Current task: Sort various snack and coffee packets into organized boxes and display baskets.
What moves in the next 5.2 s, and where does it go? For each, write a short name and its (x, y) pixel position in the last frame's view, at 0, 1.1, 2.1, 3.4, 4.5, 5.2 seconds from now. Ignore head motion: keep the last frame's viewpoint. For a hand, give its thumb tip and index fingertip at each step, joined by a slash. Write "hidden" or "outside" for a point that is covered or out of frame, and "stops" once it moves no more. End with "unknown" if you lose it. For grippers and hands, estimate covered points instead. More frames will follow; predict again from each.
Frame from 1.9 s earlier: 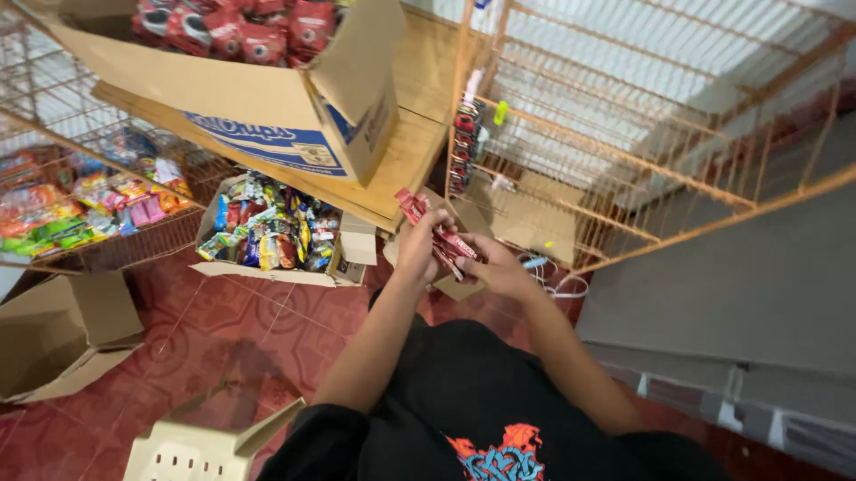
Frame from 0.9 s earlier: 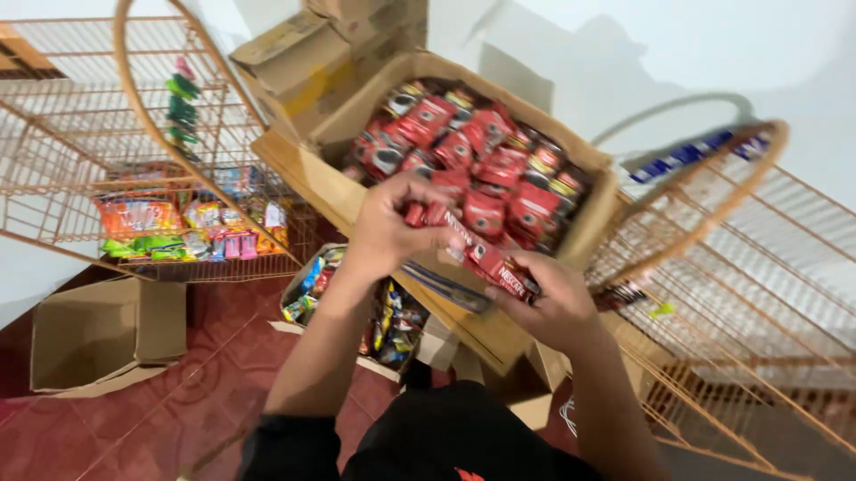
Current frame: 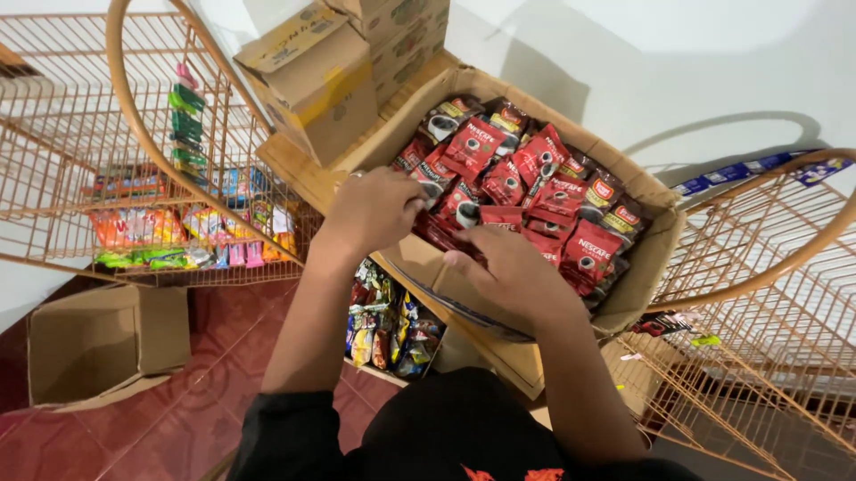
bundle of red Nescafe stick sachets: (444, 237) (428, 221) stops
strip of black and red coffee sachets: (658, 325) (658, 325) (682, 352) (678, 371) (820, 417) outside
single dark coffee sachet: hidden hidden hidden hidden (689, 371) (718, 397)
left hand: (422, 203)/(425, 197) (689, 426)/(686, 415) (667, 341)/(653, 326) (664, 354)/(662, 343) (688, 363)/(693, 363) (729, 428)/(720, 406)
right hand: (450, 260)/(462, 242) (685, 373)/(691, 368) (724, 341)/(719, 314) (727, 332)/(726, 310) outside/(830, 375) outside

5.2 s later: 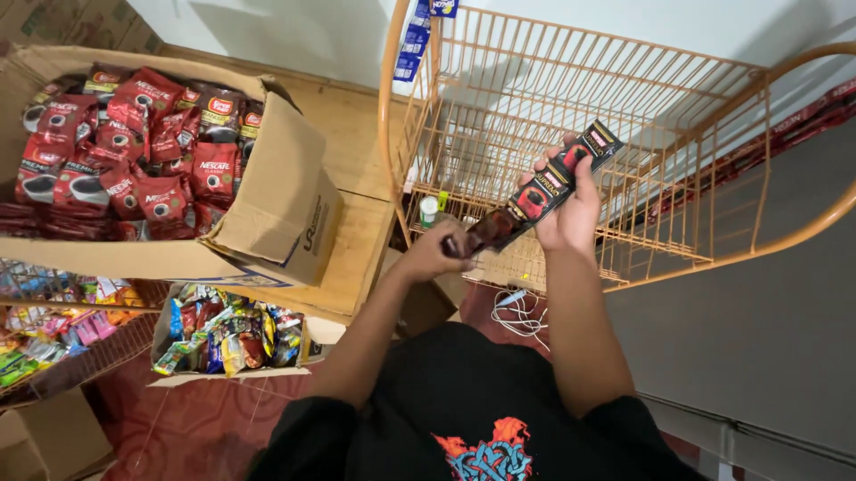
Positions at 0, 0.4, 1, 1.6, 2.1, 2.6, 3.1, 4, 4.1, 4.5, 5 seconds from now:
strip of black and red coffee sachets: (535, 198) (552, 197) (557, 210) (493, 225) (489, 220) (487, 216) (502, 191) (458, 213) (454, 216) (461, 216) (476, 208)
single dark coffee sachet: (452, 246) (468, 235) (417, 220) (445, 196) (451, 206) (459, 208) (440, 209) (406, 210) (404, 206) (412, 198) (431, 211)
left hand: (471, 269)/(458, 253) (499, 254)/(483, 222) (439, 241)/(422, 220) (482, 211)/(453, 199) (486, 220)/(462, 204) (488, 207)/(466, 205) (448, 234)/(449, 250) (428, 204)/(429, 197) (429, 198)/(431, 184) (432, 203)/(425, 183) (452, 211)/(451, 203)
right hand: (590, 157)/(568, 141) (611, 150)/(578, 127) (616, 158)/(627, 137) (501, 212)/(483, 172) (509, 194)/(490, 184) (503, 185)/(494, 178) (520, 177)/(510, 173) (466, 198)/(457, 186) (461, 200)/(451, 181) (463, 203)/(453, 189) (487, 191)/(478, 175)

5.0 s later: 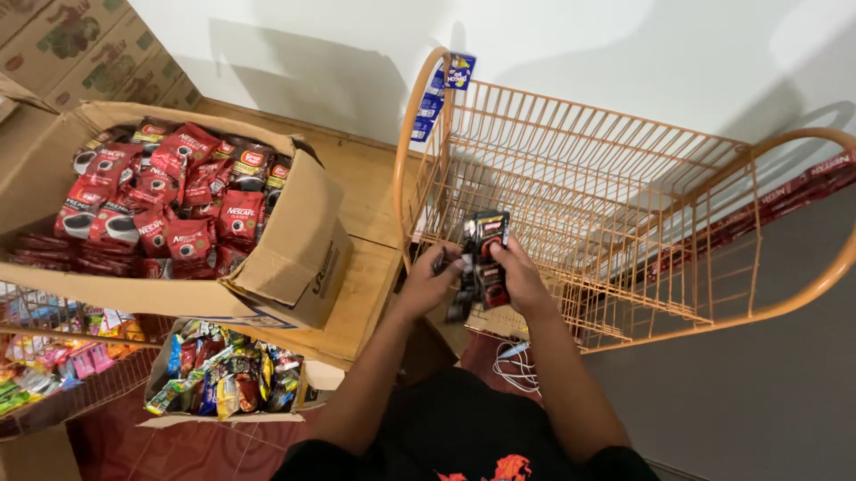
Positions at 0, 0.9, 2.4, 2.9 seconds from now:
strip of black and red coffee sachets: (484, 261) (524, 245) (478, 271) (467, 278)
single dark coffee sachet: (440, 262) (451, 331) (415, 265) (424, 264)
left hand: (461, 262)/(460, 255) (468, 310)/(484, 325) (434, 251)/(429, 240) (444, 265)/(444, 254)
right hand: (494, 245)/(486, 230) (534, 233)/(546, 212) (483, 268)/(478, 240) (465, 269)/(466, 241)

